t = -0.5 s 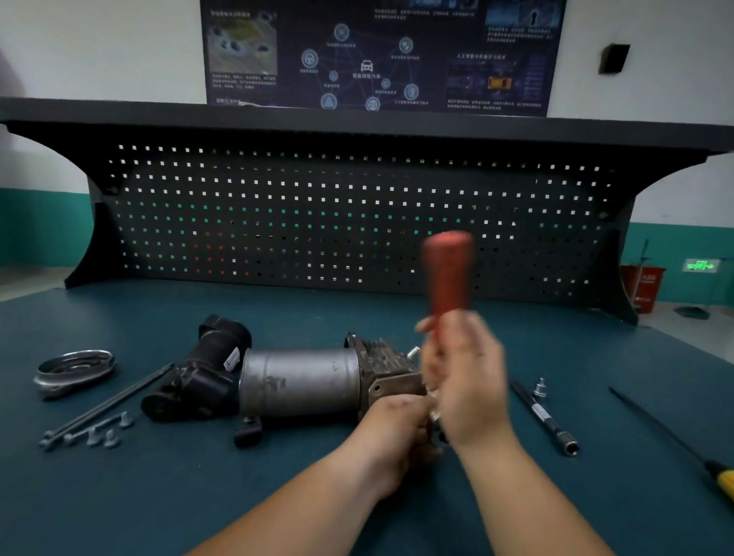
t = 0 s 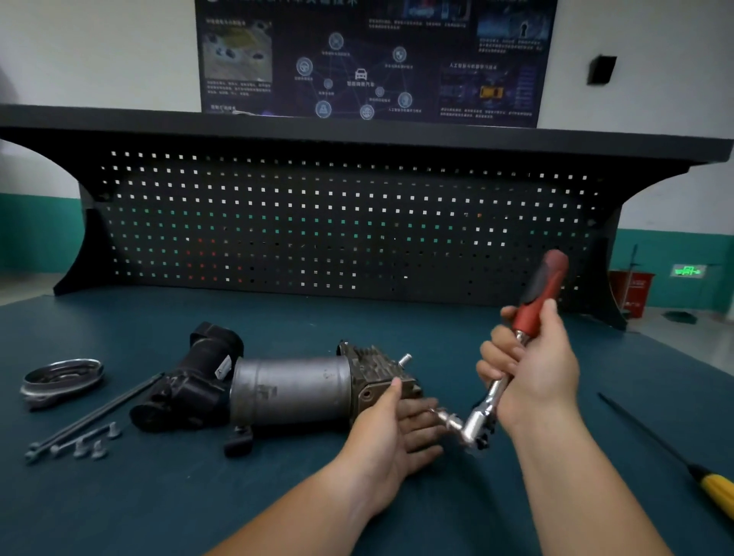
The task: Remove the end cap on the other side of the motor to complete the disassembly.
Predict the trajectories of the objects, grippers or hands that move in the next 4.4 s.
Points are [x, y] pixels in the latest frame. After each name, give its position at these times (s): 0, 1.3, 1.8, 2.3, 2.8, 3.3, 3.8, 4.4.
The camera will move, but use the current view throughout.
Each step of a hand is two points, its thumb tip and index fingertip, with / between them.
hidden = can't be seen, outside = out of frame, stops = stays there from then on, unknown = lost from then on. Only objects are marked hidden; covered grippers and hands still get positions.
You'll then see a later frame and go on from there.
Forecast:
red-handled ratchet wrench: [514, 350] hidden hidden [493, 445] stops
square metal end cap: [384, 394] [384, 394] [384, 394] [384, 394] [387, 410] [231, 518] [75, 502] [73, 504]
silver cylindrical motor with housing: [315, 390] [315, 390] [315, 390] [315, 390] [315, 390] [315, 390] [315, 390] [332, 449]
small end cap bolt: hidden [410, 394] [387, 407] hidden hidden hidden hidden hidden
left hand: [400, 377]/[444, 403] [413, 425]/[434, 425] [392, 398]/[400, 412] [100, 454]/[101, 448] [74, 453]/[68, 444] [41, 443]/[55, 426] [100, 499]/[145, 462] [98, 504]/[123, 497]
right hand: [547, 300]/[506, 316] [406, 385]/[424, 403] [382, 419]/[394, 425] [270, 488]/[269, 474] [394, 416]/[403, 374] [258, 501]/[265, 464] [161, 428]/[194, 387] [292, 488]/[269, 421]

